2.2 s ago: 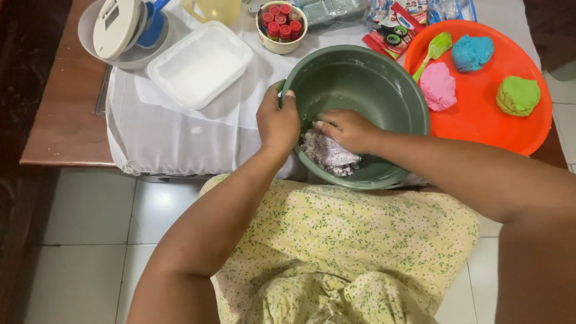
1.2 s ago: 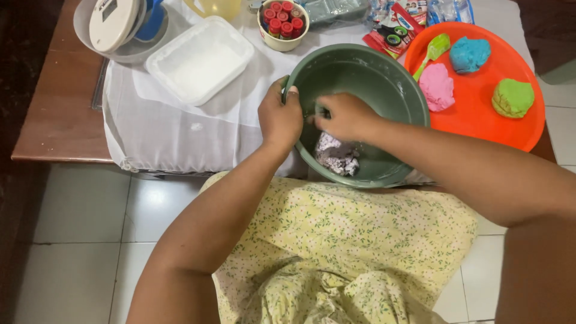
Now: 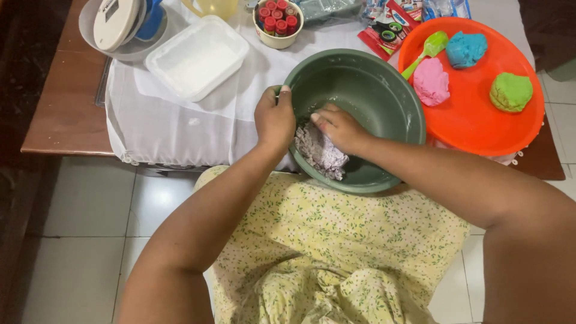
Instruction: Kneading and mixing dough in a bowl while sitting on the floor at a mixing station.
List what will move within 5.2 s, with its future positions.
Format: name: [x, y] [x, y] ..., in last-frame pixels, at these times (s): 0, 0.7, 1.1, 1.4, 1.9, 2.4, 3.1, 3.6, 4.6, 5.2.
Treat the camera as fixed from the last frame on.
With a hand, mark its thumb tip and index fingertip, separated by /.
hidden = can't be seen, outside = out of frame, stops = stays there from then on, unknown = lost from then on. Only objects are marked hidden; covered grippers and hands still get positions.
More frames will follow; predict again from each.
green plastic mixing bowl: [355, 121] [361, 123] [328, 115] [328, 115] [337, 104] [335, 117] [335, 113] [333, 110] [329, 114] [328, 103]
lump of purple dough: [321, 150] [325, 161] [305, 152] [307, 149] [309, 146] [303, 160] [304, 140] [306, 133] [309, 117] [309, 117]
left hand: [283, 88]/[290, 90] [295, 89]/[302, 91] [260, 80]/[268, 83] [266, 76]/[273, 86] [278, 99]/[270, 94] [273, 93]/[272, 92] [275, 93]/[274, 89] [277, 91]/[273, 86] [271, 105]/[246, 91] [278, 84]/[264, 74]
right hand: [314, 118]/[313, 122] [301, 113]/[297, 122] [294, 128]/[299, 124] [277, 145]/[283, 143] [289, 114]/[294, 113] [281, 125]/[279, 131] [289, 94]/[293, 109] [287, 136]/[297, 139] [355, 78]/[343, 94] [347, 87]/[349, 80]

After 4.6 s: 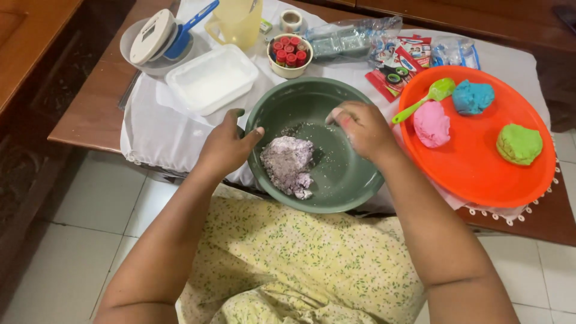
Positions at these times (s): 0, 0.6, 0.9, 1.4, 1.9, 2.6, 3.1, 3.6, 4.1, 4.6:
green plastic mixing bowl: [318, 144] [323, 132] [321, 130] [323, 130] [319, 126] [324, 130] [328, 135] [322, 126] stops
lump of purple dough: [288, 164] [288, 164] [288, 164] [288, 164] [280, 146] [281, 162] [289, 165] [293, 168] [293, 159] [287, 172]
left hand: [259, 131]/[241, 115] [273, 111]/[264, 100] [265, 114]/[256, 118] [264, 113]/[260, 112] [260, 107]/[257, 113] [270, 115]/[269, 122] [270, 116]/[270, 124] [271, 111]/[271, 118] [264, 111]/[264, 121] [268, 106]/[270, 116]
right hand: [341, 113]/[330, 126] [334, 120]/[338, 113] [334, 119]/[337, 113] [316, 114]/[322, 112] [282, 119]/[287, 117] [277, 122]/[286, 134] [289, 138]/[298, 133] [286, 150]/[297, 150] [296, 132]/[307, 138] [286, 142]/[286, 150]

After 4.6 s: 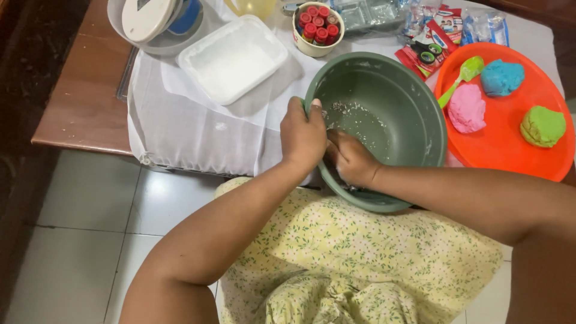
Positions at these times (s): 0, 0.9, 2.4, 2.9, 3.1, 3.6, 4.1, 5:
green plastic mixing bowl: [375, 131] [372, 131] [374, 134] [372, 141] [373, 143] [383, 136] [364, 113] [365, 118]
lump of purple dough: [347, 184] [333, 171] [353, 180] [346, 185] [345, 181] [342, 171] [316, 158] [327, 150]
left hand: [310, 103]/[310, 114] [309, 109]/[304, 123] [311, 104]/[305, 85] [308, 97]/[304, 81] [315, 100]/[312, 83] [313, 129]/[305, 118] [308, 79]/[307, 66] [300, 94]/[300, 85]
right hand: [324, 143]/[321, 150] [337, 178]/[340, 170] [328, 160]/[326, 156] [319, 152]/[322, 158] [309, 154]/[309, 154] [323, 104]/[329, 113] [311, 142]/[300, 136] [322, 117]/[325, 107]

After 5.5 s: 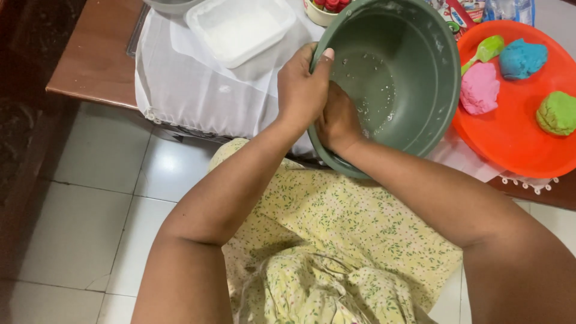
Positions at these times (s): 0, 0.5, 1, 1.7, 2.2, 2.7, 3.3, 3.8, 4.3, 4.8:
green plastic mixing bowl: [384, 86] [389, 88] [383, 91] [386, 85] [382, 98] [383, 94] [394, 95] [404, 80] [393, 83] [395, 97]
lump of purple dough: [337, 121] [340, 117] [341, 118] [341, 118] [349, 123] [349, 123] [342, 123] [348, 104] [352, 134] [354, 129]
left hand: [326, 57]/[329, 52] [330, 58]/[331, 48] [325, 57]/[328, 56] [316, 69]/[308, 42] [315, 68]/[313, 43] [317, 71]/[315, 44] [327, 62]/[322, 33] [332, 50]/[333, 43] [330, 61]/[335, 70] [334, 68]/[335, 68]
right hand: [313, 104]/[312, 91] [353, 59]/[344, 86] [329, 139]/[329, 132] [338, 78]/[336, 79] [383, 52]/[390, 88] [427, 44]/[388, 66] [343, 116]/[352, 96] [352, 73]/[348, 81] [331, 78]/[332, 94] [344, 85]/[348, 96]

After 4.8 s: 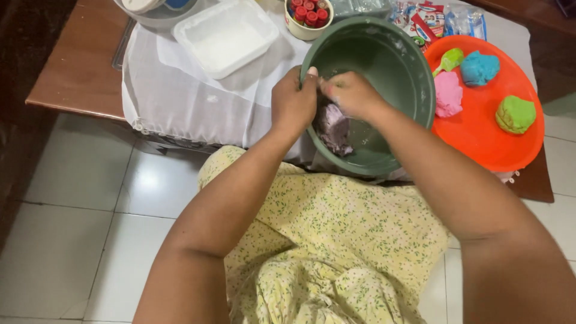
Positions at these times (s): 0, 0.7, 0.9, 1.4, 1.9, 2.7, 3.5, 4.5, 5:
green plastic mixing bowl: [368, 96] [370, 87] [371, 87] [361, 92] [360, 92] [350, 89] [356, 102] [351, 99] [347, 97]
lump of purple dough: [334, 129] [330, 142] [331, 139] [325, 136] [328, 141] hidden [333, 143] [324, 145] [329, 148]
left hand: [312, 72]/[313, 73] [315, 69]/[313, 72] [310, 78]/[303, 65] [305, 62]/[308, 57] [306, 66]/[302, 62] [297, 64]/[297, 62] [296, 70]/[293, 63] [294, 72]/[291, 62] [293, 76]/[287, 65]
right hand: [322, 89]/[327, 100] [308, 118]/[328, 120] [313, 103]/[324, 109] [315, 107]/[306, 100] [302, 93]/[306, 101] [297, 125]/[306, 123] [318, 114]/[318, 116] [311, 132]/[324, 136] [298, 127]/[317, 128]

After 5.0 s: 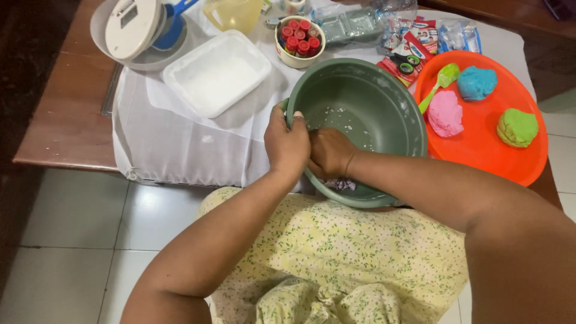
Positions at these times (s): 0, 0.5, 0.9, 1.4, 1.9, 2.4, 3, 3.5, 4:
green plastic mixing bowl: [356, 132] [373, 138] [385, 131] [370, 131] [366, 112] [364, 118] [359, 126] [365, 118] [368, 130]
lump of purple dough: [338, 182] [363, 136] [351, 141] [343, 170] [336, 167] [331, 165] [333, 166] [336, 167] [331, 171]
left hand: [299, 114]/[291, 101] [315, 113]/[320, 84] [337, 119]/[313, 94] [310, 105]/[306, 90] [320, 102]/[318, 88] [308, 101]/[306, 90] [307, 101]/[307, 93] [310, 116]/[298, 94] [314, 101]/[311, 92]
right hand: [305, 160]/[324, 159] [359, 105]/[368, 121] [351, 110]/[361, 125] [336, 150]/[339, 141] [302, 156]/[305, 149] [309, 122]/[314, 138] [330, 183]/[324, 164] [316, 138]/[330, 139] [320, 144]/[322, 153]

